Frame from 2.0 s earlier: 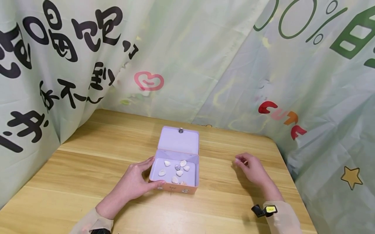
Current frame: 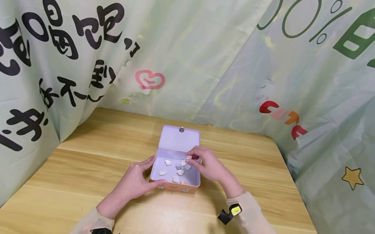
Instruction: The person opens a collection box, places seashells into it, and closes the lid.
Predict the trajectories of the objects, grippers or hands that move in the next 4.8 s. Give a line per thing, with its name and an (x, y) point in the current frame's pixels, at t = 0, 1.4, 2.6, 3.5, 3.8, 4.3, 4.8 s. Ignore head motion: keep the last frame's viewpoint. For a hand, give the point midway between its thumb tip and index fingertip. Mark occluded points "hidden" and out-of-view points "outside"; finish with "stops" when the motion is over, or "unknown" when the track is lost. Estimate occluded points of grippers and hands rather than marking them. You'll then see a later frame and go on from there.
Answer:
small white seashell: (189, 157) (175, 163) (173, 169) stops
left hand: (164, 169) (164, 169) (163, 165) (163, 138) (164, 134) (168, 133) (168, 130)
right hand: (190, 160) (176, 166) (185, 159) (205, 142) stops

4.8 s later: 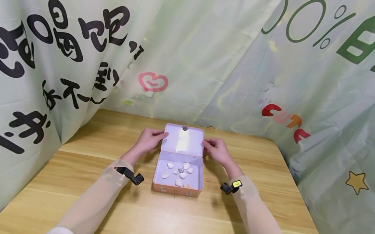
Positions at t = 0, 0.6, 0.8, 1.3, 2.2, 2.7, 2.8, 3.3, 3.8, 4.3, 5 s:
left hand: (170, 133) (171, 130) (171, 130) (172, 132) (172, 138) (172, 139) (172, 140) (171, 142) (171, 145) (170, 148) (168, 159)
right hand: (207, 142) (209, 141) (210, 141) (210, 144) (212, 150) (212, 152) (213, 153) (215, 162) (197, 162) (190, 163) (187, 177)

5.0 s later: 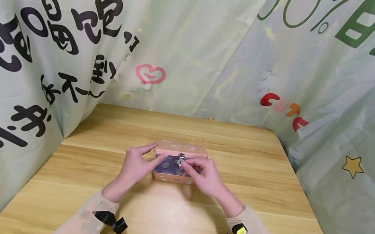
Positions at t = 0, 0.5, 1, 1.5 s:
left hand: (166, 150) (165, 159) (164, 166) (164, 170)
right hand: (185, 167) (184, 177) (182, 184) (181, 188)

